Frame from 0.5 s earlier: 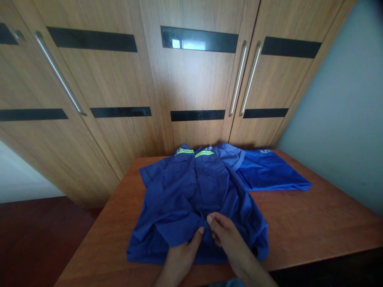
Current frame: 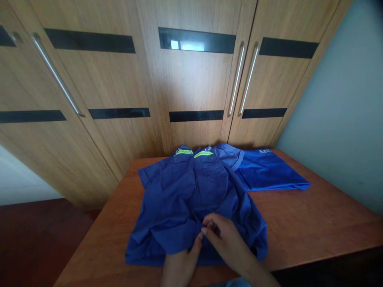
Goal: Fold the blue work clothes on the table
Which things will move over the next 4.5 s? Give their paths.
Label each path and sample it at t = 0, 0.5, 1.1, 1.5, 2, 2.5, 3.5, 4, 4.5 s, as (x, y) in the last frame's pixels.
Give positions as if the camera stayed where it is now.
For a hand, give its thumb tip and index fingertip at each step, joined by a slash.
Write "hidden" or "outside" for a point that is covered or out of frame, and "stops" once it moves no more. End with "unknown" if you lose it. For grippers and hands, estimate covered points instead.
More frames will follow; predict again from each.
left hand: (200, 234)/(198, 230) (210, 264)/(220, 269) (176, 224)/(185, 218) (180, 226)/(191, 220) (194, 216)/(197, 214) (196, 202)/(198, 204) (201, 209)/(200, 212) (197, 204)/(195, 207) (198, 205)/(197, 208)
right hand: (206, 229)/(203, 231) (204, 212)/(199, 212) (225, 235)/(211, 233) (216, 229)/(214, 223) (213, 203)/(213, 205) (202, 199)/(202, 201) (205, 213)/(199, 209) stops

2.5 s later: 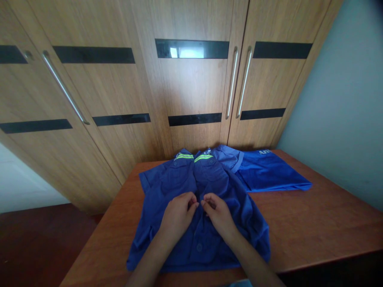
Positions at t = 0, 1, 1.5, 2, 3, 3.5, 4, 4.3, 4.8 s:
left hand: (196, 205)/(198, 207) (200, 212)/(200, 215) (196, 207)/(195, 210) (197, 208)/(196, 210) (198, 208)/(198, 208) (200, 227)/(203, 217) (200, 192)/(202, 191) (197, 196)/(199, 196) (192, 191)/(194, 191)
right hand: (202, 202)/(202, 204) (205, 215)/(199, 212) (202, 213)/(199, 211) (204, 213)/(199, 213) (204, 209)/(201, 213) (209, 219)/(209, 227) (205, 192)/(210, 188) (212, 198)/(209, 195) (211, 197)/(209, 198)

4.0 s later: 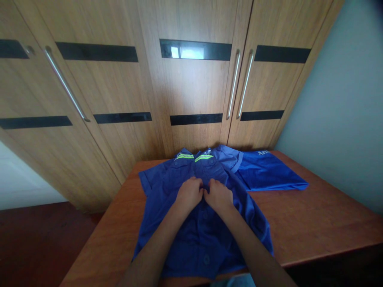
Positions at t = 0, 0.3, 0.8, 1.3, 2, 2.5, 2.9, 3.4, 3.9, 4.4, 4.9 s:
left hand: (201, 190)/(202, 189) (197, 194)/(199, 194) (193, 190)/(195, 190) (200, 182)/(199, 183) (200, 188)/(199, 188) (198, 188)/(200, 189) (201, 188)/(200, 189) (198, 186)/(198, 190) (198, 187)/(199, 187) (188, 181)/(193, 179) (193, 179)/(195, 176)
right hand: (206, 190)/(210, 187) (212, 196)/(209, 194) (211, 196)/(209, 196) (202, 182)/(199, 185) (205, 185)/(205, 182) (204, 185)/(201, 184) (201, 190)/(199, 188) (202, 190)/(200, 189) (203, 185)/(202, 189) (204, 179)/(202, 180) (196, 182)/(196, 179)

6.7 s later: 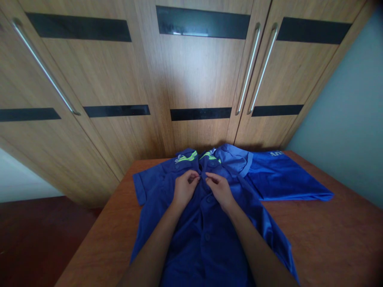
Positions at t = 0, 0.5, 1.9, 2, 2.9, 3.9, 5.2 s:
left hand: (199, 178)/(200, 178) (202, 178)/(201, 180) (202, 182)/(203, 180) (202, 181)/(202, 179) (191, 185)/(196, 180) (192, 166)/(194, 166) (195, 172)/(195, 170)
right hand: (206, 179)/(203, 174) (200, 188)/(199, 177) (206, 178)/(206, 182) (205, 177)/(206, 182) (206, 185)/(206, 186) (208, 169)/(204, 167) (214, 161)/(209, 163)

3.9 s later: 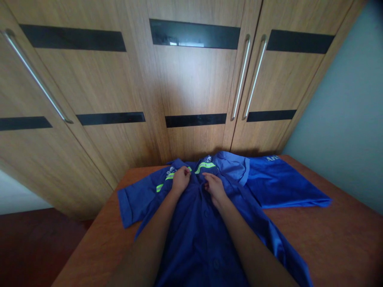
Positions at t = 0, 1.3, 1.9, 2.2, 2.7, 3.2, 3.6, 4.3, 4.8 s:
left hand: (189, 174)/(190, 173) (191, 181)/(191, 178) (191, 180)/(191, 178) (191, 179)/(191, 178) (191, 179)/(191, 177) (190, 180)/(193, 177) (191, 181)/(194, 178) (195, 180)/(193, 179) (194, 179)/(193, 179)
right hand: (205, 177)/(201, 174) (210, 169)/(206, 171) (218, 166)/(219, 169) (215, 166)/(215, 168) (197, 176)/(200, 176) (195, 180)/(196, 182) (198, 180)/(195, 180) (197, 182)/(193, 175) (196, 181)/(191, 178)

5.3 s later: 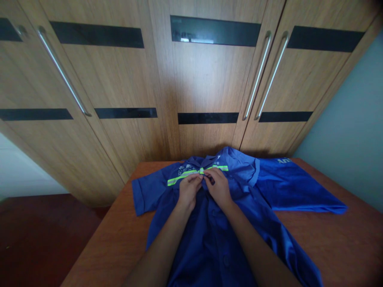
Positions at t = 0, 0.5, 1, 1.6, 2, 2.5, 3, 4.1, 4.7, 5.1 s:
blue work shirt with reflective stripe: (215, 222) (215, 222) (215, 221) (215, 222) (213, 219) (211, 219) (208, 226) (206, 201) (206, 205) (208, 213)
left hand: (204, 176)/(201, 176) (204, 178)/(202, 177) (204, 176)/(201, 176) (203, 178)/(204, 179) (183, 160)/(184, 159) (169, 163)/(170, 164) (169, 168)/(170, 168) (165, 143)/(164, 143) (154, 242)/(157, 220) (137, 277)/(150, 247)
right hand: (207, 177)/(202, 173) (207, 178)/(203, 174) (208, 173)/(207, 174) (209, 178)/(207, 179) (210, 157)/(208, 158) (220, 166)/(221, 164) (226, 165)/(227, 162) (241, 138)/(243, 138) (262, 257)/(252, 227) outside/(261, 263)

